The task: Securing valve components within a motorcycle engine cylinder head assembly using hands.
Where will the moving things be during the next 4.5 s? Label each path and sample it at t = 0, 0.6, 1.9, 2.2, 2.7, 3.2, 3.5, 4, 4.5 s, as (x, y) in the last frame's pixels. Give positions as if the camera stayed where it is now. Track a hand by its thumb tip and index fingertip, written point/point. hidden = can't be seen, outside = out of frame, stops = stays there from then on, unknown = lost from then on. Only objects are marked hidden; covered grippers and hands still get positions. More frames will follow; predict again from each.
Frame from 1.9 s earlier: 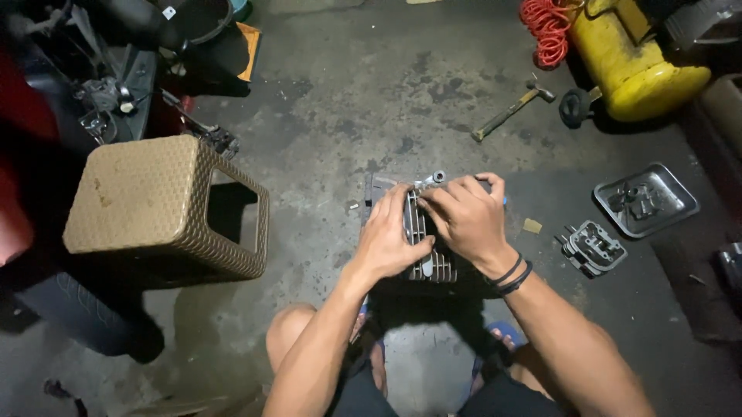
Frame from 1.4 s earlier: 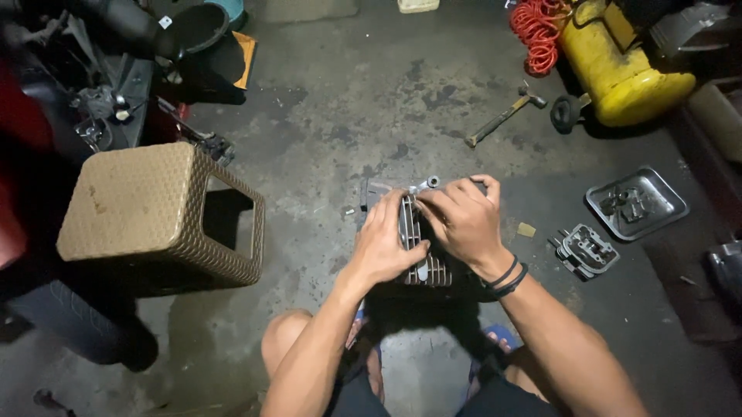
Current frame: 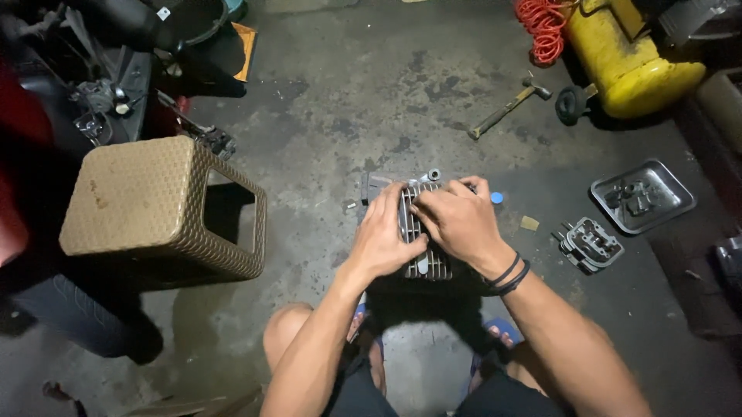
right hand: (416, 207)/(422, 206) (420, 226)/(430, 233) (420, 212)/(430, 211) (429, 207)/(436, 204) (418, 219)/(427, 221) (421, 223)/(427, 224) (421, 223)/(427, 221) (425, 222)/(434, 221) (428, 221)/(434, 219)

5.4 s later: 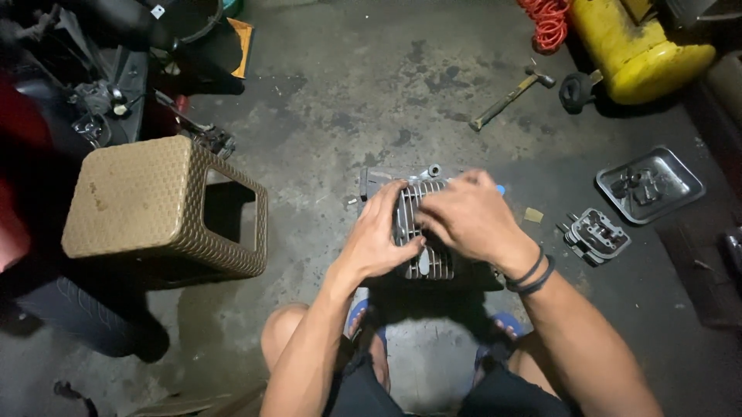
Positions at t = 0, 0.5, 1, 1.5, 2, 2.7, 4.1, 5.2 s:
right hand: (421, 215)/(430, 218) (421, 204)/(429, 203) (423, 204)/(430, 201) (428, 224)/(433, 223) (440, 209)/(442, 202) (418, 201)/(424, 196) stops

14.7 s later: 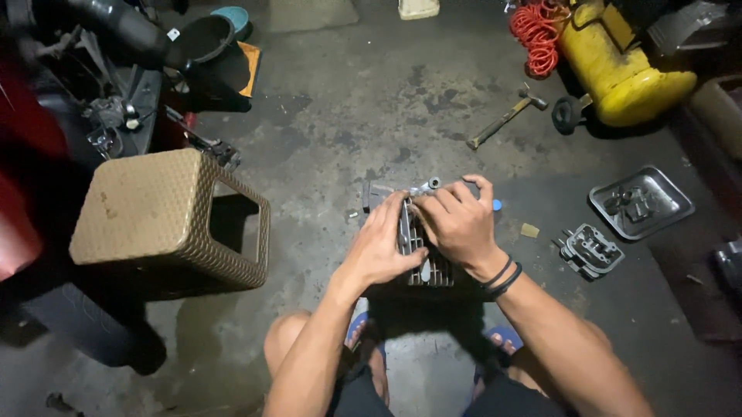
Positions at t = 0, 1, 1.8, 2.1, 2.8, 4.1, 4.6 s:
right hand: (416, 198)/(420, 200) (412, 200)/(420, 204) (418, 198)/(422, 199) (410, 202)/(418, 203) (407, 214)/(409, 203) (418, 227)/(422, 223) (419, 209)/(423, 202)

